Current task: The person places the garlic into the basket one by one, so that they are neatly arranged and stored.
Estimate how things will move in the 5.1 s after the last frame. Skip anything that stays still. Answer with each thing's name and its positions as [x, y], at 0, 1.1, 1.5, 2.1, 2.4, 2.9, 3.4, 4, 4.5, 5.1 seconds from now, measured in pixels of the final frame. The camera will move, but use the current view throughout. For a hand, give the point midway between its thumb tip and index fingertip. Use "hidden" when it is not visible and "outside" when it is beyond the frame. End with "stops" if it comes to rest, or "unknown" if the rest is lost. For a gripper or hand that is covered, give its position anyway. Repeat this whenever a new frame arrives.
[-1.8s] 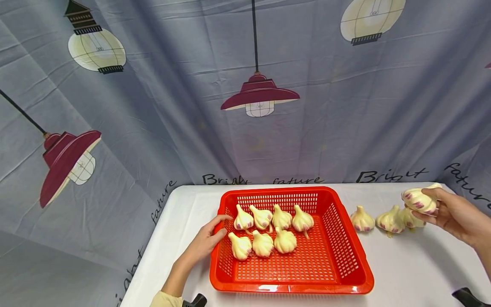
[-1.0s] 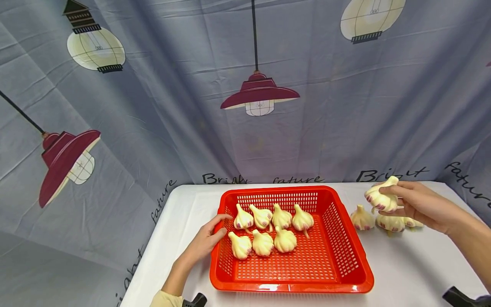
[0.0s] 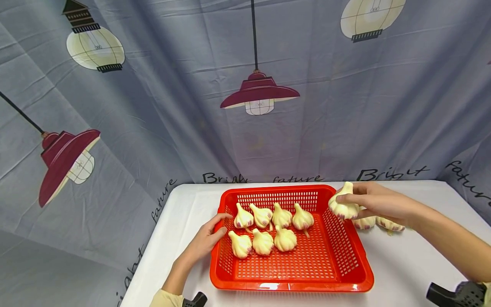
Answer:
garlic bulb: [344, 205] [315, 226] [311, 231] [310, 240] stops
right hand: [344, 200] [314, 226] [313, 227] [311, 236] [311, 239] [311, 234] [305, 211] [321, 195] [352, 197] [391, 192]

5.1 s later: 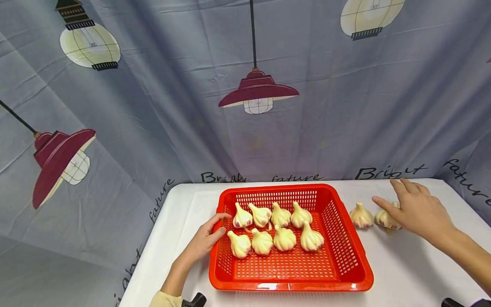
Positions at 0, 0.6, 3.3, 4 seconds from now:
garlic bulb: [412, 213] [412, 213] hidden [431, 219]
right hand: [390, 191] [416, 196] unknown

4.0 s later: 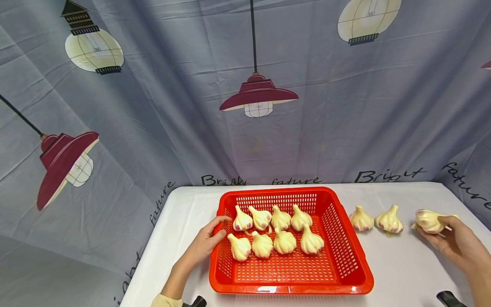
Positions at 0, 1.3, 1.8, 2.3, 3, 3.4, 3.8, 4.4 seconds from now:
garlic bulb: [430, 221] hidden hidden [338, 217] [304, 241] [291, 251] [280, 259] [265, 267]

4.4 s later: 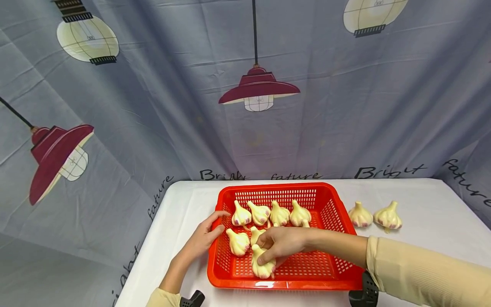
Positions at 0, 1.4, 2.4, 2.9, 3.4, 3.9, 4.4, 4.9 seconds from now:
garlic bulb: [263, 263] [244, 267] [249, 265] stops
right hand: [267, 259] [246, 267] [249, 257] [256, 247] [269, 219] [295, 193] [338, 184] [362, 188]

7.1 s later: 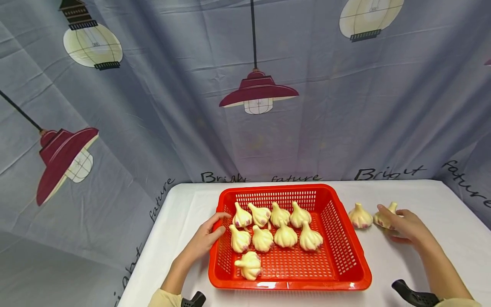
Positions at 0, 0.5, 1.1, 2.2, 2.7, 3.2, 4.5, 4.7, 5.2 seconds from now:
garlic bulb: [385, 217] [384, 216] [391, 210] [365, 195] [349, 196] [326, 204] [288, 236] [286, 240] [282, 252]
right hand: [397, 211] [391, 211] [395, 203] [374, 185] [354, 187] [327, 196] [290, 235] [287, 241] [284, 253]

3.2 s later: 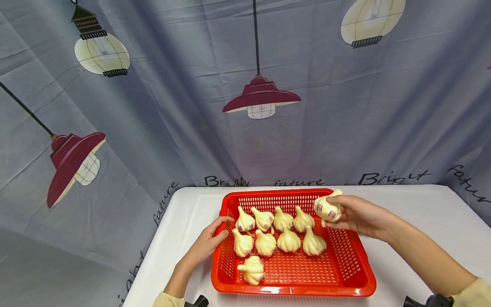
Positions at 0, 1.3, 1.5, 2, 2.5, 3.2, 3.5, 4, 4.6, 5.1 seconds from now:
garlic bulb: [328, 208] [291, 240] [288, 243] [284, 256] [278, 265] [274, 272] [277, 271] stops
right hand: [330, 200] [293, 239] [289, 244] [287, 257] [281, 267] [274, 275] [276, 273] [271, 260] [263, 223] [287, 213]

